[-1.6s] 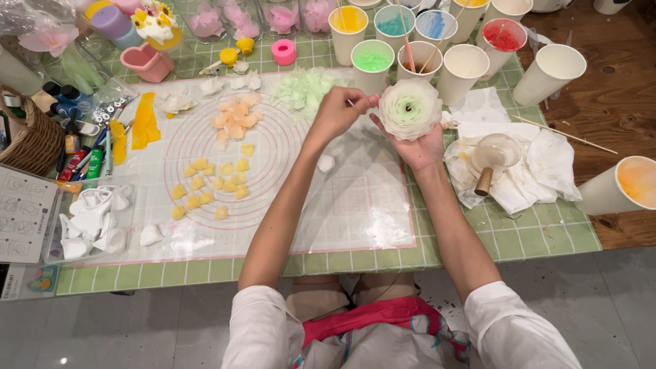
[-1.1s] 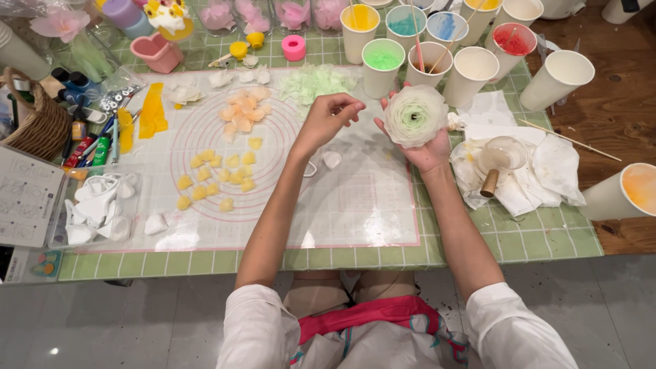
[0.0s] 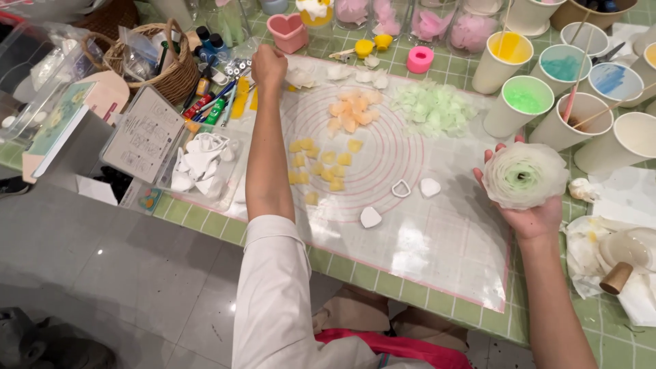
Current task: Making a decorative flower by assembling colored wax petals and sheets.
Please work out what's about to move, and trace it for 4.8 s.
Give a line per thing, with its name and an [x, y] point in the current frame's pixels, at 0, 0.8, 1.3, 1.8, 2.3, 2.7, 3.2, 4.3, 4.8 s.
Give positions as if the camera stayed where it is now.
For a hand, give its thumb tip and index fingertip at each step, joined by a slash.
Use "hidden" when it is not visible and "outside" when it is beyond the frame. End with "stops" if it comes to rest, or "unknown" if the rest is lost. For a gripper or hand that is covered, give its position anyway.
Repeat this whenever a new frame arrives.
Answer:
white and green wax flower: [524, 176] [512, 178] [512, 173] [516, 151] [527, 146] [508, 140] [512, 150] [520, 168] [518, 167]
translucent white wax petal: hidden hidden [290, 57] [389, 19] outside outside [654, 248] [556, 134] [553, 148]
left hand: [282, 58]/[281, 55] [305, 70]/[297, 58] [282, 51]/[275, 49] [385, 18]/[383, 8] outside outside [629, 227]/[642, 230] [559, 123]/[564, 122] [551, 137]/[561, 139]
right hand: [554, 160]/[519, 140] [546, 160]/[508, 142] [542, 157]/[508, 140] [551, 156]/[520, 131] [555, 155]/[527, 129] [545, 155]/[523, 134] [543, 152]/[517, 130] [561, 148]/[513, 135] [553, 150]/[513, 133]

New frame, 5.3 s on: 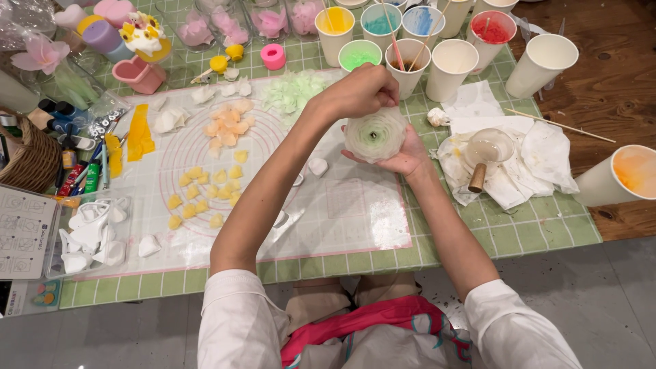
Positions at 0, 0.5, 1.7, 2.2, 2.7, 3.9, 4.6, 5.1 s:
white and green wax flower: [374, 133] [375, 134] [373, 133] [375, 134] [377, 130] [380, 128] [380, 128] [400, 112]
left hand: [385, 103]/[392, 104] [387, 104]/[394, 106] [384, 105]/[393, 107] [390, 108]/[397, 108] [383, 91]/[390, 91] [391, 97]/[389, 97] [391, 97]/[388, 97] [366, 89]/[367, 83]
right hand: [392, 106]/[359, 105] [390, 107]/[358, 107] [387, 106]/[351, 110] [390, 104]/[357, 107] [392, 104]/[365, 100] [395, 104]/[366, 101] [394, 104]/[366, 100] [419, 100]/[388, 89]

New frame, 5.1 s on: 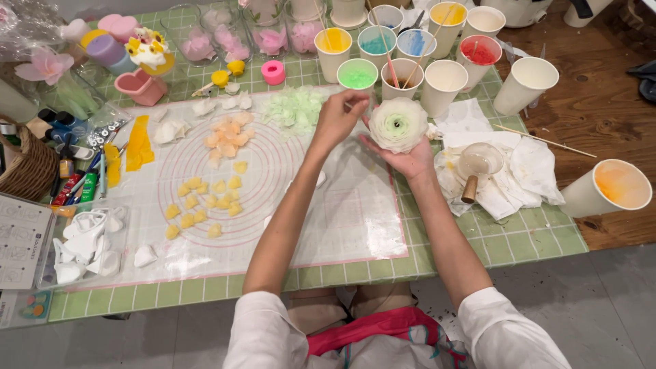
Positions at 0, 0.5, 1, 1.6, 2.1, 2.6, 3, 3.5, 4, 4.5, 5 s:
white and green wax flower: [398, 124] [395, 128] [389, 130] [393, 132] [392, 134] [397, 125] [396, 125] [396, 126] [394, 129] [394, 130] [390, 136]
left hand: [365, 102]/[366, 96] [372, 126]/[374, 119] [364, 124]/[359, 111] [384, 134]/[385, 106] [397, 142]/[393, 105] [391, 150]/[376, 103] [387, 148]/[372, 104] [375, 135]/[367, 103] [373, 132]/[365, 104] [370, 130]/[366, 106] [361, 124]/[360, 107]
right hand: [415, 112]/[386, 102] [407, 116]/[379, 107] [406, 115]/[378, 105] [405, 118]/[386, 111] [404, 120]/[386, 113] [412, 117]/[390, 106] [412, 115]/[389, 103] [411, 115]/[388, 102] [408, 117]/[384, 104] stops

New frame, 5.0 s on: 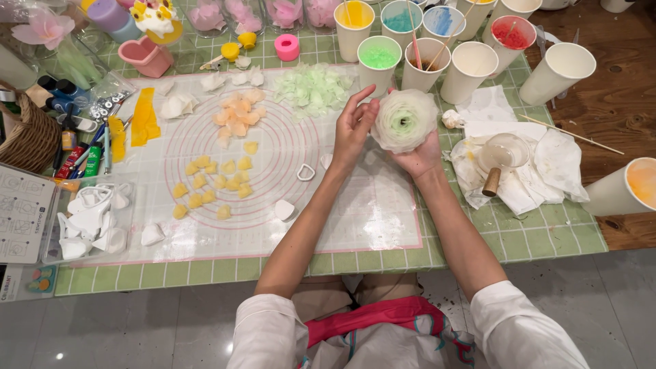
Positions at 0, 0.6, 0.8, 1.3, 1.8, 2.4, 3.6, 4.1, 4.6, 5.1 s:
white and green wax flower: [405, 121] [399, 126] [398, 126] [394, 129] [388, 134] [383, 138] [399, 128] [399, 126] [403, 129] [394, 126]
translucent white wax petal: hidden hidden hidden hidden hidden hidden hidden hidden [173, 87] [381, 34]
left hand: [375, 107]/[375, 88] [374, 106]/[379, 95] [372, 105]/[379, 99] [374, 105]/[378, 98] [372, 102]/[376, 104] [379, 102]/[377, 112] [181, 107]/[170, 103] [182, 105]/[172, 101] [162, 101]/[163, 92] [375, 36]/[373, 29]
right hand: [423, 102]/[392, 91] [421, 104]/[389, 99] [420, 105]/[389, 102] [417, 107]/[387, 106] [405, 111]/[377, 111] [397, 111]/[363, 116] [412, 102]/[379, 106] [414, 98]/[380, 100] [420, 100]/[387, 101] [411, 101]/[379, 102]

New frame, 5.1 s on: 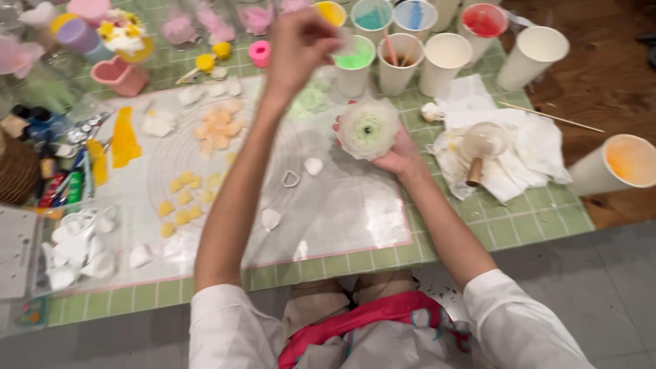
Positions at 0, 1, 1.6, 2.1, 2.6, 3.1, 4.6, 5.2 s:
white and green wax flower: [369, 128] [353, 123] [354, 121] [361, 122] [364, 126] stops
translucent white wax petal: [343, 41] [481, 136] [483, 134] [487, 127] [377, 83] [379, 99] hidden hidden
left hand: [337, 43]/[334, 37] [465, 124]/[469, 126] [461, 130]/[467, 131] [479, 118]/[481, 116] [369, 75]/[371, 73] [370, 90]/[377, 91] [367, 96]/[376, 98] [367, 97]/[376, 98]
right hand: [383, 102]/[351, 106] [432, 131]/[408, 125] [403, 122]/[385, 117] [387, 124]/[375, 119] [377, 103]/[349, 101] stops

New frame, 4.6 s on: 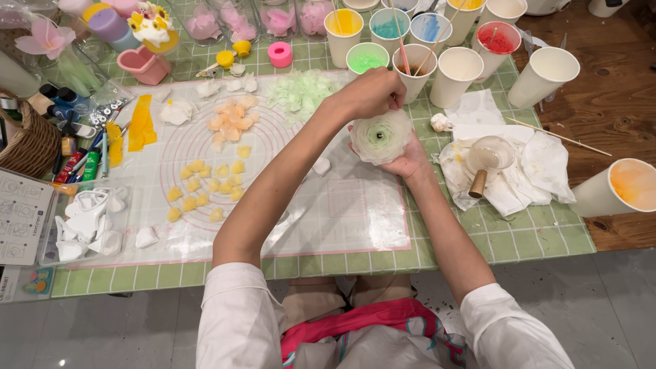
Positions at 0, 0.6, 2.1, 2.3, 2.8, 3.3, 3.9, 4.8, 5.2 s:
white and green wax flower: [380, 134] [381, 134] [384, 132] [383, 133] [381, 134] [379, 137] [377, 130] [398, 113] [389, 117]
left hand: [384, 104]/[393, 107] [385, 105]/[393, 107] [394, 102]/[394, 103] [393, 104]/[392, 105] [398, 99]/[394, 109] [404, 107]/[400, 113] [402, 99]/[399, 105] [368, 94]/[363, 83] [371, 119]/[377, 110]
right hand: [397, 110]/[369, 107] [397, 110]/[369, 107] [399, 109]/[370, 107] [398, 109]/[370, 107] [399, 108]/[368, 110] [394, 109]/[363, 113] [393, 112]/[363, 109] [415, 103]/[387, 91] [411, 104]/[394, 88]

